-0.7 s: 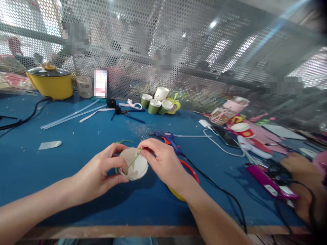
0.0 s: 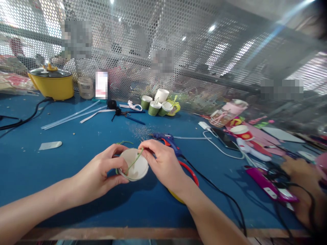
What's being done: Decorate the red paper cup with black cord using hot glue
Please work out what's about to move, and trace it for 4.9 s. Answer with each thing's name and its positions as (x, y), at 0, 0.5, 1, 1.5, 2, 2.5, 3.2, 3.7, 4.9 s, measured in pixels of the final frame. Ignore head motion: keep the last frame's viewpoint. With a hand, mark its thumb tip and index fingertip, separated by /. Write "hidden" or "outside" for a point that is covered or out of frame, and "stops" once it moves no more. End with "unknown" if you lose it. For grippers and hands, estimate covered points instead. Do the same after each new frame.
green-wrapped paper cup with cord handle: (133, 165) (132, 164) (134, 161) (138, 149) (138, 151) (138, 156) (137, 155) (136, 152) (140, 149)
left hand: (127, 175)/(127, 176) (124, 172)/(126, 175) (127, 171)/(128, 173) (131, 159)/(133, 160) (137, 158)/(132, 158) (134, 165)/(130, 162) (136, 165)/(130, 163) (134, 161)/(130, 160) (133, 158)/(134, 162)
right hand: (142, 149)/(139, 152) (138, 155)/(138, 154) (143, 150)/(140, 154) (146, 142)/(146, 146) (146, 142)/(147, 146) (145, 146)/(146, 151) (146, 146)/(147, 150) (145, 146)/(144, 149) (147, 141)/(146, 142)

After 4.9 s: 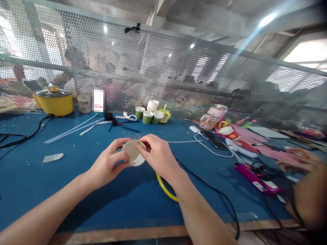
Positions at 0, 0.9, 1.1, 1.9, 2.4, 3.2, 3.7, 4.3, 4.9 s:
left hand: (128, 160)/(129, 163) (129, 161)/(128, 164) (128, 161)/(127, 163) (130, 166)/(127, 165) (129, 166)/(127, 167) stops
right hand: (139, 145)/(139, 146) (142, 143)/(138, 146) (139, 144)/(137, 145) (139, 144)/(137, 147) (140, 147)/(137, 150) (141, 148)/(138, 151) (141, 148)/(138, 152) stops

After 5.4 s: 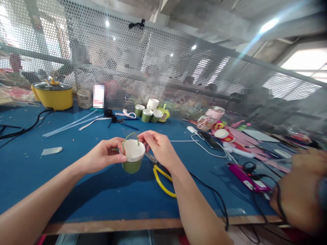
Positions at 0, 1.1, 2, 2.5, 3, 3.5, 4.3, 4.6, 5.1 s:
green-wrapped paper cup with cord handle: (133, 157) (133, 154) (133, 153) (133, 153) (133, 151) (129, 151) (128, 142) (131, 143) (149, 117)
left hand: (129, 158)/(122, 156) (129, 163)/(128, 163) (129, 161)/(127, 163) (128, 160)/(128, 162) (129, 159)/(127, 160) (122, 142)/(123, 134) (134, 148)/(130, 123) (136, 148)/(135, 125) (127, 124)/(124, 119)
right hand: (143, 132)/(138, 140) (137, 145)/(138, 148) (140, 144)/(139, 147) (140, 144)/(139, 147) (134, 144)/(138, 146) (130, 154)/(128, 135) (137, 129)/(133, 126) (139, 126)/(136, 127) (155, 106)/(154, 110)

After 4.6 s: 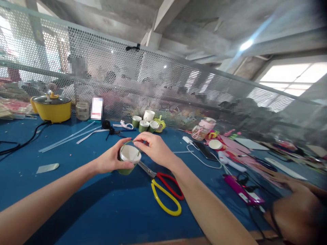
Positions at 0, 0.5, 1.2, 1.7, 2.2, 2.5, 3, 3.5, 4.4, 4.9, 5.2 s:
green-wrapped paper cup with cord handle: (128, 159) (146, 131) (151, 132) stops
green cord bundle: (112, 168) (112, 168) (112, 168) (112, 168) (112, 168) (112, 168) (114, 165) (117, 129) hidden hidden (117, 122)
red paper cup: hidden hidden hidden hidden hidden hidden (149, 103) (120, 172) (120, 172) (120, 174) (117, 172)
black cord bundle: (111, 131) (111, 131) (111, 131) (111, 131) (111, 131) (111, 131) (111, 131) (113, 128) (116, 122) (121, 122) (124, 134)
left hand: (133, 165)/(131, 140) (124, 138)/(121, 132) (119, 138)/(116, 144) (119, 138)/(117, 144) (120, 140)/(118, 144) (120, 142)/(118, 144) (112, 169)/(117, 162) (117, 129)/(116, 127) (116, 125)/(114, 123) (122, 122)/(121, 121) (122, 135)/(123, 133)
right hand: (136, 142)/(133, 143) (151, 121)/(150, 123) (154, 125)/(154, 123) (151, 114)/(152, 112) (149, 115)/(150, 113) (150, 114)/(151, 112) (153, 103)/(154, 104) (130, 175)/(131, 173) (129, 177)/(128, 177) (128, 179)/(128, 179) (129, 179)/(123, 176)

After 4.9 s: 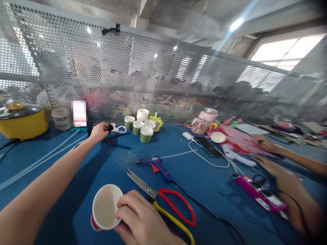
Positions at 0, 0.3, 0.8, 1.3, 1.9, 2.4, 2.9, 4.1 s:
red paper cup: (106, 209) (100, 210) (98, 213) stops
black cord bundle: (109, 128) (112, 144) (105, 147) (104, 141) (100, 154) (87, 160) (100, 160) (70, 159)
left hand: (110, 128)/(109, 126) (109, 146)/(111, 142) (101, 150)/(103, 144) (106, 136)/(106, 133) (100, 161)/(106, 142) (94, 163)/(90, 159) (93, 165)/(98, 157) (80, 149)/(78, 152)
right hand: (115, 221)/(116, 221) (115, 226)/(106, 222) (117, 227)/(108, 219) (120, 226)/(111, 217) (127, 190)/(123, 182) (115, 172)/(118, 177) (107, 169)/(106, 174) (165, 183)/(159, 189)

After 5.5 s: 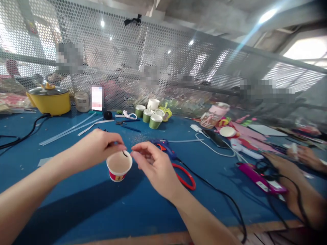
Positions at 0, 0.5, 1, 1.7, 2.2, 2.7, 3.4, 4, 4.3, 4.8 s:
red paper cup: (119, 167) (127, 168) (129, 154) (126, 159) (123, 156) (121, 152) stops
blue hot glue gun: (164, 145) (164, 145) (164, 145) (161, 141) (159, 133) (151, 142) (150, 148) (151, 147) (151, 146) (152, 145)
left hand: (124, 148)/(122, 151) (136, 168)/(138, 149) (130, 169)/(133, 149) (132, 169)/(129, 150) (131, 159)/(126, 148) (127, 149)/(123, 143) stops
right hand: (133, 155)/(131, 152) (127, 169)/(125, 157) (127, 165)/(125, 140) (164, 149)/(164, 146) (156, 138)/(157, 141) (144, 150)/(145, 156) (142, 154)/(148, 164) (142, 154)/(151, 167) (144, 152)/(152, 165) (145, 151)/(153, 165)

